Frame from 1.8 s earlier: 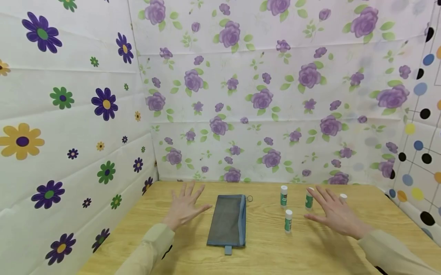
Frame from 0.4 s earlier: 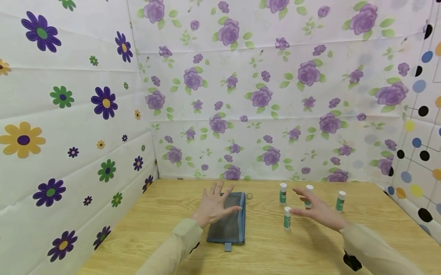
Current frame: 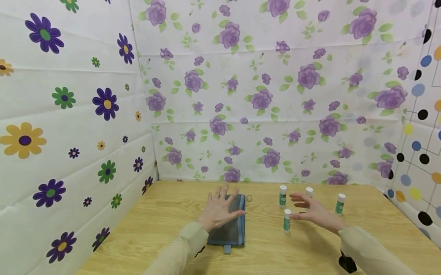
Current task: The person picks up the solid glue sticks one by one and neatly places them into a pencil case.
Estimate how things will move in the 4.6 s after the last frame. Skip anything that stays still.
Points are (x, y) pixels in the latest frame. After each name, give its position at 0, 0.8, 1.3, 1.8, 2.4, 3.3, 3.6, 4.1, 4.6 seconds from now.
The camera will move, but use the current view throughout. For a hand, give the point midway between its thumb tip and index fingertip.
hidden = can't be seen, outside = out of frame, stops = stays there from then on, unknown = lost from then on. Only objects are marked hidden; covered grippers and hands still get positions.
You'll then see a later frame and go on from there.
right hand: (286, 202) (285, 208) (285, 210) (284, 211) (282, 213) (281, 214) (280, 213) (280, 210) (279, 208)

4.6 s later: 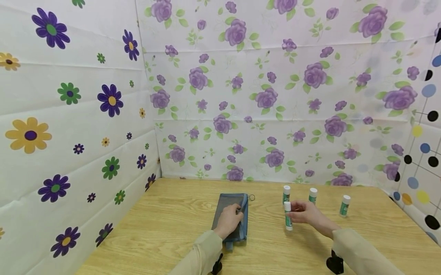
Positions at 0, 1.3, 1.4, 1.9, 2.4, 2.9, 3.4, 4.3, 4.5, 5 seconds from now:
green and white glue stick: (288, 216) (282, 213) (281, 213) (274, 211) (270, 210) (264, 209) (257, 210) (250, 211) (249, 212) (246, 212)
right hand: (282, 208) (277, 204) (276, 204) (270, 202) (266, 202) (261, 201) (254, 202) (248, 203) stops

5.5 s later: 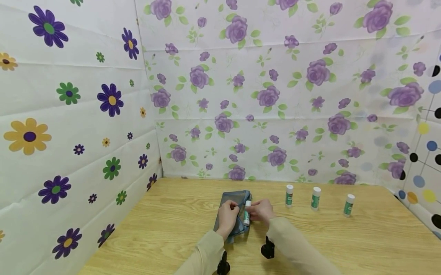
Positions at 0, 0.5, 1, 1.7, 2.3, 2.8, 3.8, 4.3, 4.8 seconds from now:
right hand: (245, 205) (245, 208) (244, 207) (245, 204) (247, 201) (252, 198) (276, 195) (288, 194) (299, 195)

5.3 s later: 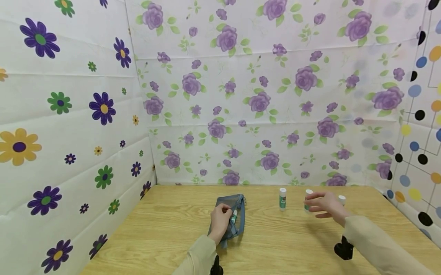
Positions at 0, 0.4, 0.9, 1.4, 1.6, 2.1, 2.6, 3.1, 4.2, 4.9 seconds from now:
right hand: (300, 199) (308, 199) (318, 195) (327, 190) (330, 189) (338, 187) (340, 187) (339, 187) (337, 193) (336, 195)

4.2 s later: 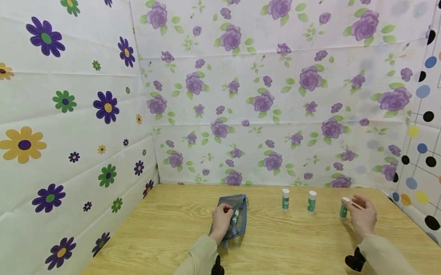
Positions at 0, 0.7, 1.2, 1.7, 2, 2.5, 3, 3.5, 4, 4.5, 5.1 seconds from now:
green and white glue stick: (344, 209) (344, 208) (344, 208) (344, 208) (343, 208) (344, 207) (341, 206) (338, 204) (336, 202) (332, 200) (325, 198)
right hand: (341, 195) (340, 197) (339, 198) (338, 199) (338, 200) (340, 197) (336, 196) (336, 195) (332, 192) (328, 190) (322, 188)

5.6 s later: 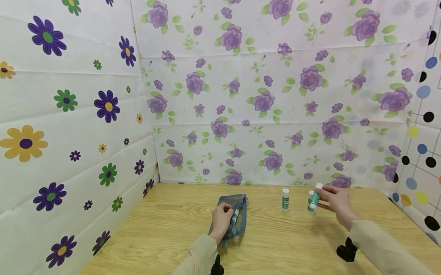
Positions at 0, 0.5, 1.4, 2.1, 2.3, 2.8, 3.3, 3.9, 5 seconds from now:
green and white glue stick: (316, 196) (306, 193) (293, 193) (285, 197) (283, 198) (275, 201) (269, 204) (263, 207) (251, 211)
right hand: (314, 186) (303, 184) (290, 183) (281, 187) (279, 187) (272, 190) (266, 194) (261, 196) (249, 202)

